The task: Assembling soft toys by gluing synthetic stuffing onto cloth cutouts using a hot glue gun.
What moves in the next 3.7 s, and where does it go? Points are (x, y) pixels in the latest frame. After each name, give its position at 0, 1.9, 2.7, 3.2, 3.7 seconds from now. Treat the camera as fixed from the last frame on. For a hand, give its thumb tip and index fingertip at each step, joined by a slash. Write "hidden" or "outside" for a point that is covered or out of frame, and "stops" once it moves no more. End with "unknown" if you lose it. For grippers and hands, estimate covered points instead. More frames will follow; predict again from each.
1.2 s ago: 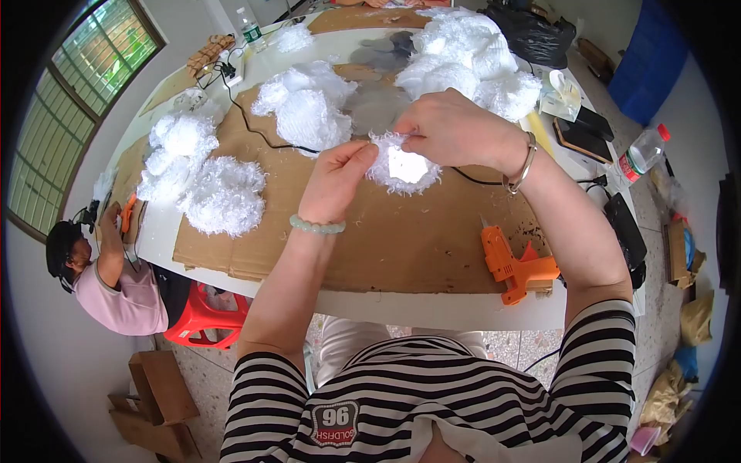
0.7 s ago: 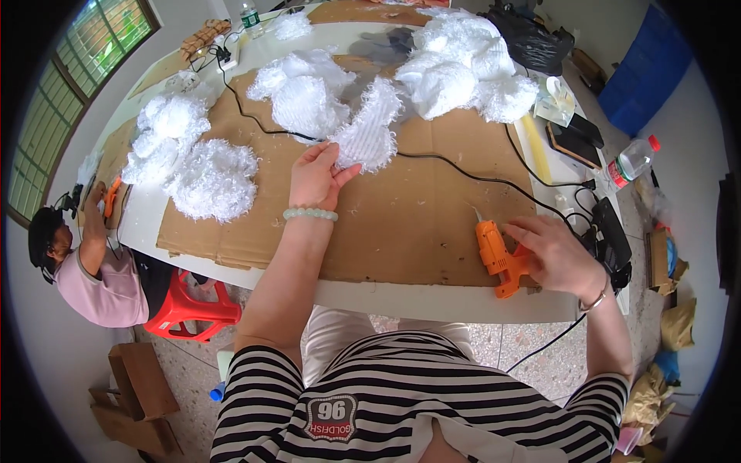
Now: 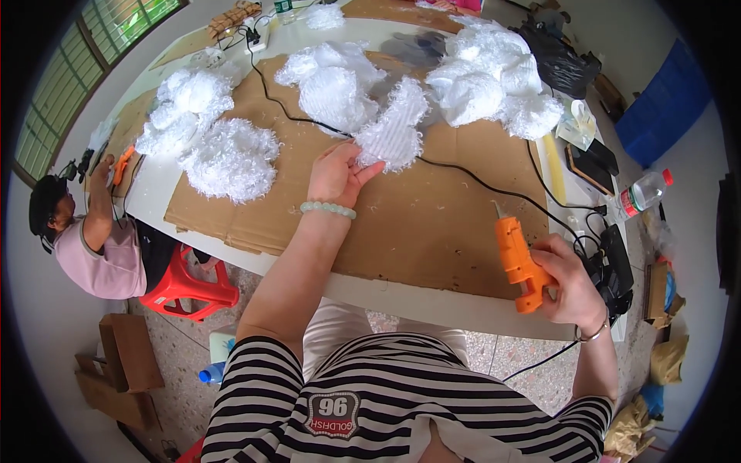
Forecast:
orange hot glue gun: (521, 263) (493, 164) (499, 116) (521, 110) (516, 105)
fluffy white cloth piece with backing: (394, 130) (406, 164) (431, 166) (353, 115) (168, 121)
left hand: (353, 147)/(362, 141) (374, 148)/(377, 140) (388, 152)/(388, 138) (322, 123)/(315, 101) (174, 133)/(164, 129)
right hand: (542, 286)/(530, 256) (503, 188)/(482, 165) (474, 139)/(474, 118) (501, 121)/(496, 103) (499, 117)/(490, 100)

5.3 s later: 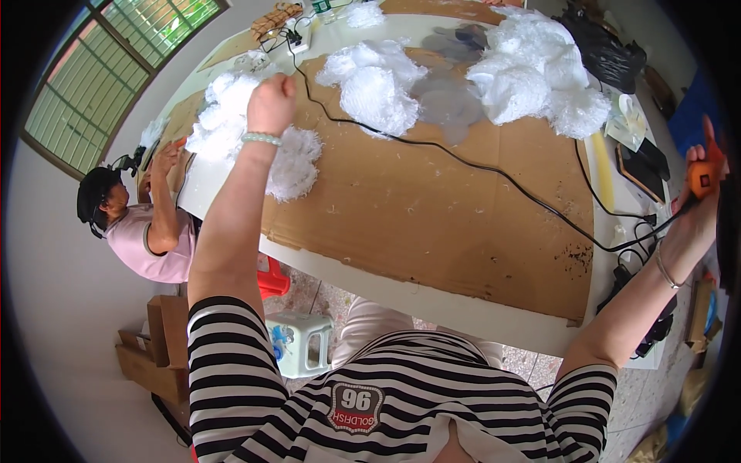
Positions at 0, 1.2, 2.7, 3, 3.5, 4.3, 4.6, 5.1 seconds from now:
orange hot glue gun: hidden (574, 95) (594, 123) (568, 116) (536, 204) (523, 260) stops
white ribbed cloth cutout: hidden (367, 53) (427, 191) (437, 213) stops
left hand: (290, 78)/(286, 84) (353, 23)/(355, 16) (441, 211)/(438, 204) (433, 176)/(445, 162) (425, 147)/(426, 118) (447, 165)/(447, 139) (449, 166)/(448, 139) (447, 160)/(445, 128)

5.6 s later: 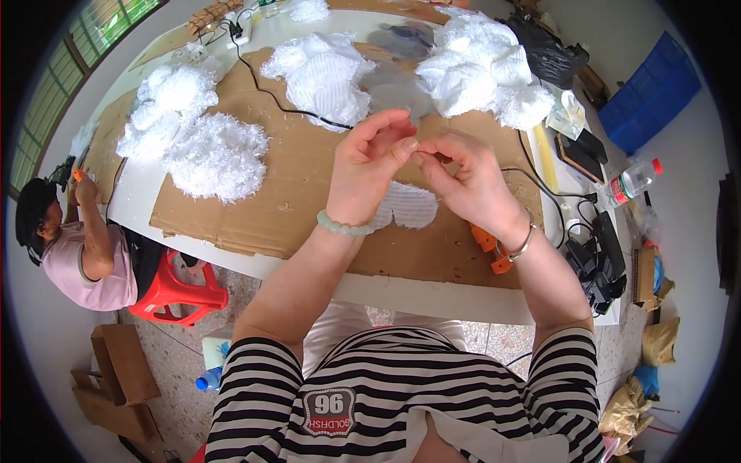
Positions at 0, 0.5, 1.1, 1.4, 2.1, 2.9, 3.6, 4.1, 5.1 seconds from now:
thin translucent plastic cutout: hidden hidden hidden hidden hidden hidden hidden (410, 92) (452, 69)
left hand: (413, 147)/(406, 116) (412, 146)/(422, 132) (391, 127)/(388, 97) (342, 110)/(347, 110) (414, 157)/(421, 134) (348, 116)/(360, 135) (228, 332)/(222, 326) (254, 274)/(242, 277) (374, 89)/(376, 77)
right hand: (424, 160)/(422, 153) (450, 128)/(439, 117) (439, 145)/(439, 144) (392, 272)/(406, 270) (467, 123)/(441, 170) (457, 97)/(419, 133) (396, 108)/(406, 74) (424, 68)/(427, 63) (489, 56)/(489, 58)

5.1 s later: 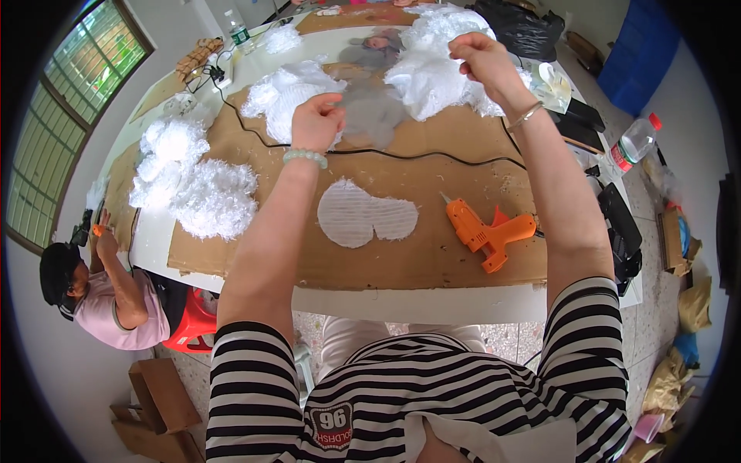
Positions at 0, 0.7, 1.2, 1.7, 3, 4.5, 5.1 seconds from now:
orange hot glue gun: (485, 234) (485, 234) (485, 234) (485, 234) (485, 234) (471, 219) (403, 176)
thin translucent plastic cutout: (411, 72) (379, 160) (381, 202) (371, 214) (364, 206) stops
left hand: (345, 110)/(345, 97) (336, 156)/(353, 149) (332, 187)/(342, 179) (344, 193)/(350, 183) (316, 184)/(320, 174) (368, 247)/(374, 231) (374, 253)/(374, 237)
right hand: (446, 48)/(446, 50) (427, 151)/(410, 141) (448, 198)/(429, 190) (421, 234)/(411, 218) (419, 237)/(410, 220) (502, 235)/(475, 213) (408, 203)/(405, 196)

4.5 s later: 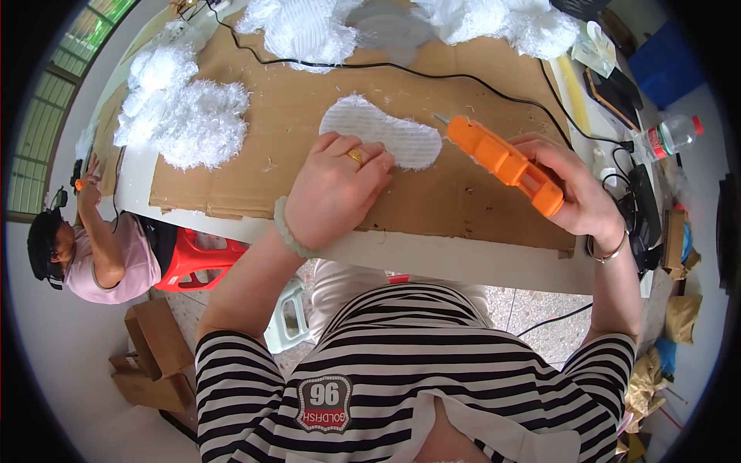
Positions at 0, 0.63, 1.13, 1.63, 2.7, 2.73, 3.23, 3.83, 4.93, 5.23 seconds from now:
orange hot glue gun: (504, 162) (422, 98) (419, 99) (436, 108) (439, 106) (439, 107) (442, 110) (447, 109) (453, 120) (451, 121)
left hand: (379, 178)/(389, 161) (386, 187)/(387, 167) (385, 187)/(386, 169) (386, 189)/(387, 167) (388, 183)/(386, 169) (388, 183)/(385, 170) (389, 181)/(383, 171) (388, 181)/(382, 171) (352, 87)/(359, 86) (371, 97)/(374, 99)
right hand: (539, 189)/(513, 157) (434, 131)/(429, 122) (429, 127)/(436, 123) (450, 137)/(455, 128) (453, 135)/(466, 132) (454, 135)/(466, 132) (456, 140)/(461, 125) (460, 140)/(463, 126) (467, 151)/(473, 136) (464, 154)/(474, 141)

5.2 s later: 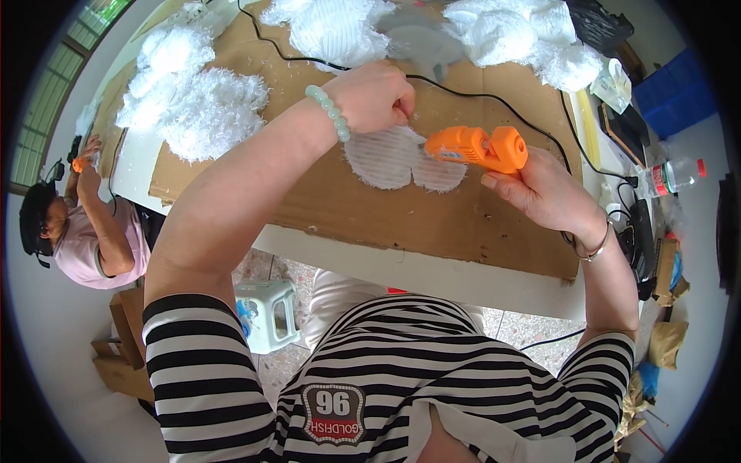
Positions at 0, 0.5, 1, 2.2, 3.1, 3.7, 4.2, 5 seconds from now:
orange hot glue gun: (479, 147) (480, 149) (478, 151) (480, 150) (529, 150) (483, 148) (505, 155) (516, 157)
thin translucent plastic cutout: (403, 154) (403, 154) (403, 154) (421, 155) (432, 148) (425, 156) stops
left hand: (396, 110)/(399, 112) (380, 141)/(382, 139) (375, 145)/(376, 127) (401, 171)/(407, 152) (402, 166)/(421, 132) (404, 166)/(414, 142) (405, 164)/(413, 144) (404, 163)/(407, 152)
right hand: (488, 181)/(497, 168) (487, 183)/(498, 172) (486, 184)/(497, 173) (489, 184)/(496, 168) (535, 179)/(529, 172) (490, 180)/(492, 167) (511, 187)/(517, 178) (520, 188)/(525, 175)

